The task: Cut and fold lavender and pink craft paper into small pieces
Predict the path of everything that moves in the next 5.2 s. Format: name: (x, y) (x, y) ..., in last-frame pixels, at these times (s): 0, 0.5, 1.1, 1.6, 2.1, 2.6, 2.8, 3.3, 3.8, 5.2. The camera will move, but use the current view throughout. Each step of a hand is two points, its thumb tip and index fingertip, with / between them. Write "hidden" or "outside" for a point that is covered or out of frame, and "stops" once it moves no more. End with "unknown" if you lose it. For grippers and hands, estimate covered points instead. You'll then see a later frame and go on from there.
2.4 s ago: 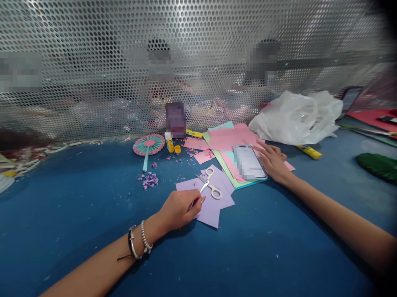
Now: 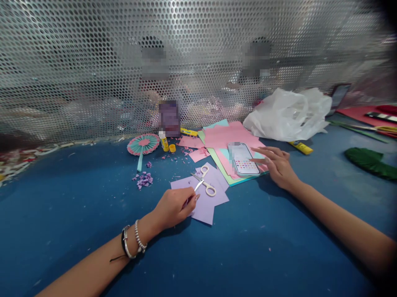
right hand: (266, 159)/(249, 161) (261, 161)/(245, 163) (254, 163)/(241, 159) (253, 166)/(241, 160) (253, 148)/(245, 147) (259, 158)/(248, 154) (259, 158)/(248, 153) (261, 160)/(248, 158) (263, 165)/(250, 163) (237, 163)/(245, 149)

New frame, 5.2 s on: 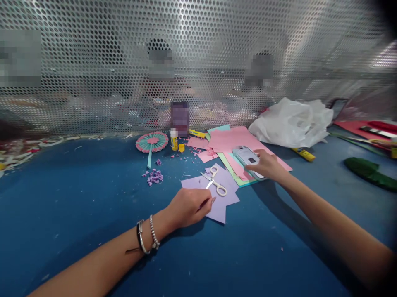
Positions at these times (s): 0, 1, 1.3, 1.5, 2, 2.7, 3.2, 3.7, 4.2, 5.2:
smartphone in light blue case: (249, 161) (254, 162) (254, 162) (254, 162) (254, 162) (254, 162) (248, 161) (252, 162) (250, 162) (257, 156)
left hand: (212, 201)/(206, 207) (201, 176)/(203, 179) (202, 178)/(205, 180) (201, 177)/(202, 177) (200, 177)/(203, 174) (199, 177)/(204, 175) (198, 178)/(204, 177) (199, 179)/(203, 177) (198, 180)/(204, 179) (197, 175)/(202, 179)
right hand: (245, 165)/(253, 153) (209, 177)/(205, 170) (210, 180)/(206, 171) (209, 181)/(205, 173) (209, 178)/(204, 174) (214, 168)/(212, 162) (239, 160)/(251, 152) (242, 165)/(252, 153) (242, 163)/(254, 154) (205, 174)/(202, 172)

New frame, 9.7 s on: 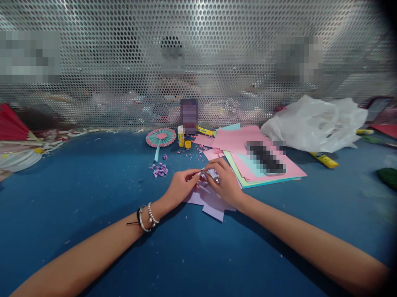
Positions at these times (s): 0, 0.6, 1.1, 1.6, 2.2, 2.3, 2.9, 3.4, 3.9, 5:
left hand: (201, 174)/(205, 170) (200, 172)/(204, 177) (200, 173)/(205, 172) (203, 176)/(206, 172) (202, 174)/(206, 172) (201, 174)/(206, 173) (201, 176)/(206, 179) (201, 175)/(206, 180) (203, 177)/(207, 174) (201, 171)/(207, 176)

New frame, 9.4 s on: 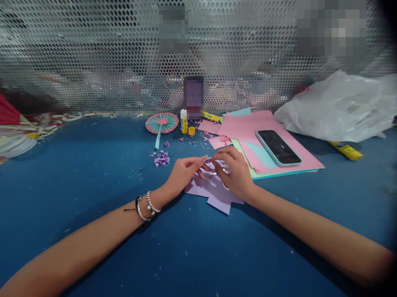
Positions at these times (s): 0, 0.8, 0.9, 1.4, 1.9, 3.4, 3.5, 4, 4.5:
left hand: (207, 159)/(211, 168) (208, 159)/(210, 166) (208, 159)/(210, 168) (208, 159)/(211, 169) (209, 161)/(208, 172) (209, 166)/(208, 177) (208, 165)/(208, 177) (205, 163)/(205, 178) (208, 165)/(212, 177)
right hand: (217, 164)/(210, 161) (220, 159)/(215, 154) (216, 160)/(211, 156) (214, 162)/(210, 161) (212, 163)/(209, 164) (213, 165)/(214, 168) (213, 165)/(214, 168) (212, 168)/(209, 162) (215, 164)/(209, 159)

